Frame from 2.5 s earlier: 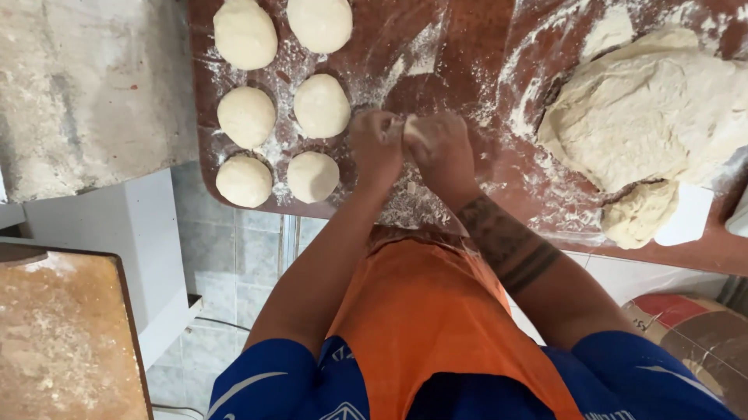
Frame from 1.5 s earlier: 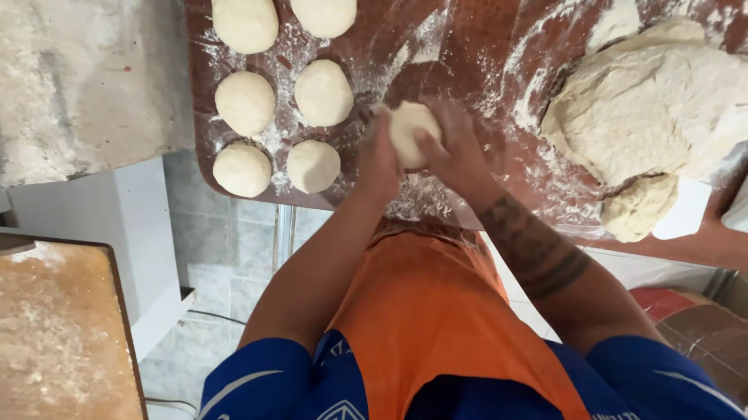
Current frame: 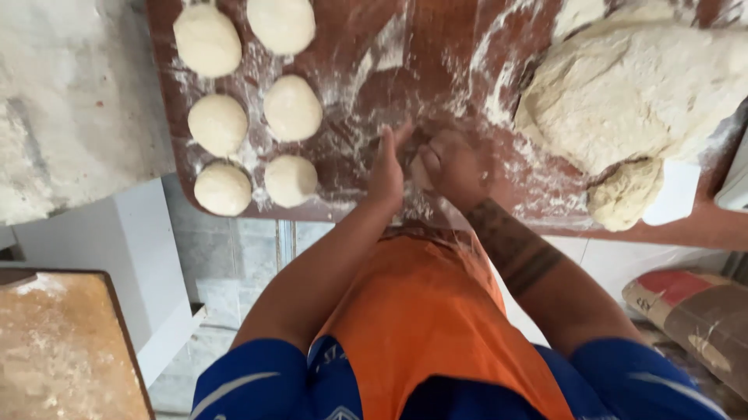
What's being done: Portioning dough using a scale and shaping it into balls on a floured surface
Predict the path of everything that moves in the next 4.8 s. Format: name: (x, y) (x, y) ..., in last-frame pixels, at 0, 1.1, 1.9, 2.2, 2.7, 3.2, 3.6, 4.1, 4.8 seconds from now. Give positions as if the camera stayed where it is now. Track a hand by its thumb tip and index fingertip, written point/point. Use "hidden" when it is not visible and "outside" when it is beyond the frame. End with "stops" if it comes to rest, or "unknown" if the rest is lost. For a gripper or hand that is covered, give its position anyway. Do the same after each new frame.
smooth dough ball: (421, 168) (417, 153) (430, 145) (408, 166) (401, 129) (402, 155) outside outside outside
left hand: (385, 128)/(410, 119) (395, 123)/(419, 114) (391, 133)/(411, 149) (371, 141)/(393, 134) (407, 107)/(384, 74) (415, 154)/(396, 142) outside outside (370, 185)/(373, 157)
right hand: (416, 147)/(428, 154) (409, 137)/(430, 142) (419, 134)/(439, 137) (427, 149)/(423, 134) (505, 151)/(503, 140) (489, 199)/(495, 191) (503, 198)/(510, 192) (510, 217)/(515, 205) (581, 226)/(624, 206)

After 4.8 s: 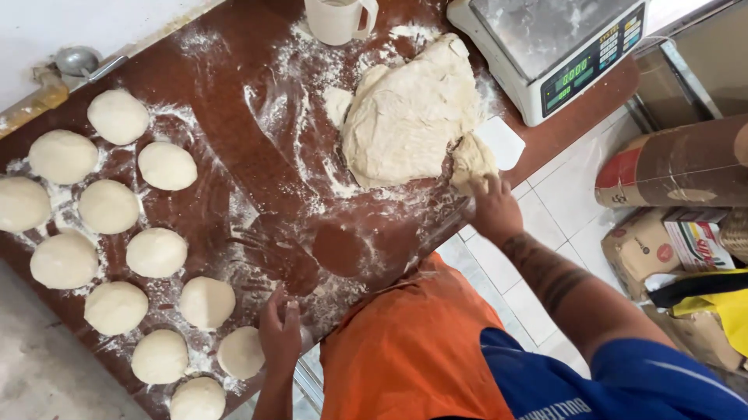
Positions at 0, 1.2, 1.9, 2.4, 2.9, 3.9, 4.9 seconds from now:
rounded dough portion: (473, 163) (424, 196) (355, 248) (393, 242) (374, 246) (323, 258) (341, 263)
left hand: (290, 309)/(281, 287) (402, 191)/(379, 190) (355, 238)/(330, 231) (316, 260)/(306, 252) (319, 268)/(315, 260) (285, 262)/(298, 250) (298, 256)/(310, 279)
right hand: (463, 210)/(472, 177) (455, 104)/(419, 125) (358, 243)/(355, 231) (407, 235)/(412, 214) (353, 226)/(359, 224) (317, 256)/(329, 247) (322, 261)/(346, 254)

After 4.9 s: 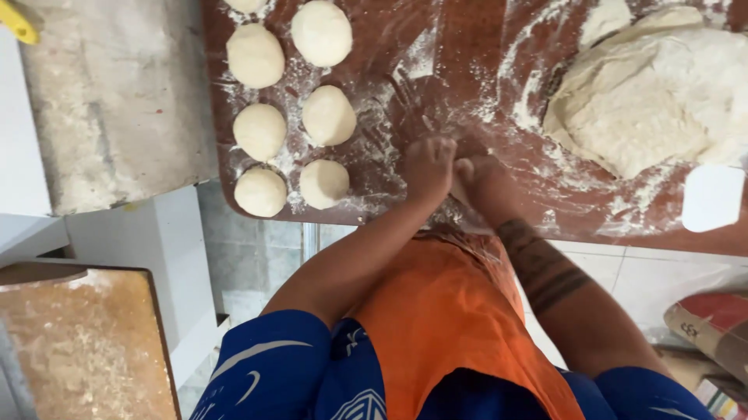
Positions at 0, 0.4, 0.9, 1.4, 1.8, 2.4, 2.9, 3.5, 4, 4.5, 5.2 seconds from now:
rounded dough portion: (460, 177) (474, 167) (467, 157) (464, 164) (463, 164) (460, 155) (502, 137) (479, 145) (448, 132) (455, 148) (397, 26)
left hand: (449, 139)/(440, 169) (460, 141)/(466, 144) (445, 120)/(459, 114) (450, 125)/(462, 110) (444, 130)/(467, 120) (449, 120)/(467, 121) (483, 94)/(518, 89) (467, 104)/(475, 97) (445, 115)/(422, 85) (465, 167)/(458, 131) (412, 57)/(403, 38)
right hand: (444, 162)/(465, 174) (476, 156)/(480, 151) (452, 164)/(472, 130) (460, 149)/(470, 146) (460, 145)/(471, 154) (451, 157)/(451, 155) (499, 124)/(505, 132) (468, 144)/(489, 149) (584, 127)/(585, 116) (525, 214)/(531, 208) (562, 251)/(557, 255)

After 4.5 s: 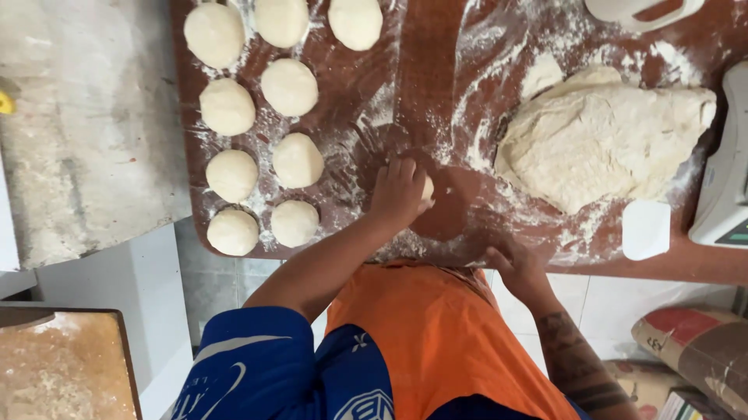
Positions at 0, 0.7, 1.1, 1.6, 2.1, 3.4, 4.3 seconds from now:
rounded dough portion: (418, 187) (360, 77) (359, 85) stops
white plastic dough scraper: (646, 229) (646, 229) (646, 229) (645, 223) (650, 234) hidden (610, 195)
oblong cut dough piece: hidden hidden hidden hidden hidden (507, 177) (501, 208)
left hand: (428, 204)/(420, 171) (375, 105)/(366, 87) (366, 176)/(353, 138) (372, 229)/(355, 204) (554, 174)/(544, 111) (534, 203)/(510, 159) (532, 213)/(493, 190)
right hand: (483, 249)/(489, 242) (518, 281)/(515, 285) (521, 313)/(522, 312) (633, 232)/(667, 223) (645, 226)/(665, 229) (520, 178)/(531, 174) (610, 185)/(616, 174)

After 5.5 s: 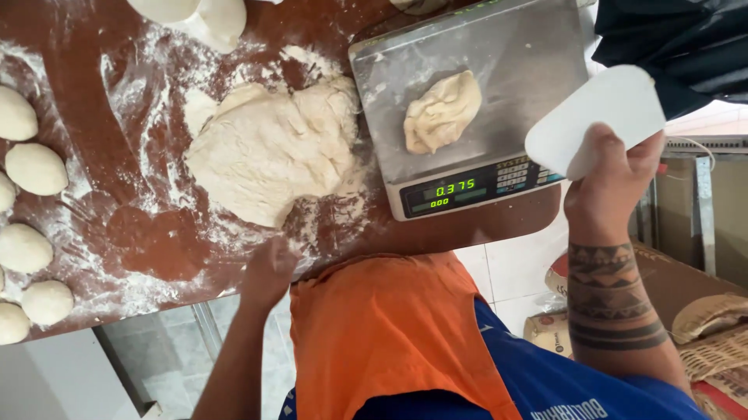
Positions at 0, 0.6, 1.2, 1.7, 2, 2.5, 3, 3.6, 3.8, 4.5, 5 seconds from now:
white plastic dough scraper: (594, 120) (538, 128) (398, 137) (381, 151) (484, 119) (567, 107) (473, 90) (388, 180) (363, 208) (236, 193) (198, 199)
oblong cut dough piece: (442, 112) (442, 112) (442, 112) (442, 112) (442, 112) (442, 112) (431, 115) (221, 266) (139, 238) (143, 186) (143, 186)
lumpy cut dough piece: hidden hidden hidden hidden hidden hidden hidden hidden hidden (260, 203) (257, 221)
left hand: (295, 253)/(287, 244) (268, 256)/(268, 246) (359, 168)/(357, 158) (326, 163)/(348, 174) (343, 190)/(346, 179) (331, 173)/(331, 164) (348, 143)/(355, 129) (183, 247)/(207, 241) (71, 265)/(118, 235) (276, 215)/(224, 191) (262, 239)/(239, 231)
right hand: (604, 133)/(627, 109) (548, 125)/(554, 114) (408, 142)/(423, 147) (385, 145)/(408, 144) (484, 111)/(510, 125) (577, 95)/(589, 106) (473, 90)/(481, 86) (383, 171)/(416, 174) (358, 204)/(389, 206) (245, 205)/(247, 199) (203, 199)/(208, 186)

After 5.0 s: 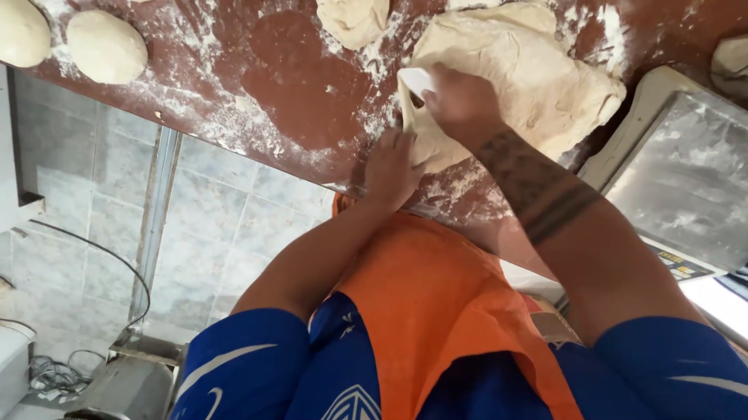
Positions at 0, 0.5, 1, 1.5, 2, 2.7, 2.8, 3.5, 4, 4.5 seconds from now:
white plastic dough scraper: (416, 82) (426, 108) (424, 90) (488, 143) (437, 159) (594, 223) (633, 248) (688, 293) outside outside
lumpy cut dough piece: (428, 140) (417, 142) (419, 154) (411, 141) (407, 156) (504, 160) (615, 176) (700, 158) stops
left hand: (424, 163)/(412, 139) (429, 156)/(385, 105) (410, 163)/(399, 144) (416, 160)/(417, 131) (422, 182)/(409, 138) (543, 185)/(533, 142) (659, 222)/(655, 160) outside (485, 220)/(468, 203) (494, 204)/(486, 192)
right hand: (428, 88)/(435, 76) (433, 120)/(446, 115) (427, 96)/(442, 74) (479, 143)/(498, 142) (443, 168)/(452, 166) (597, 224)/(613, 231) (634, 250)/(650, 260) (699, 299)/(697, 293) outside outside

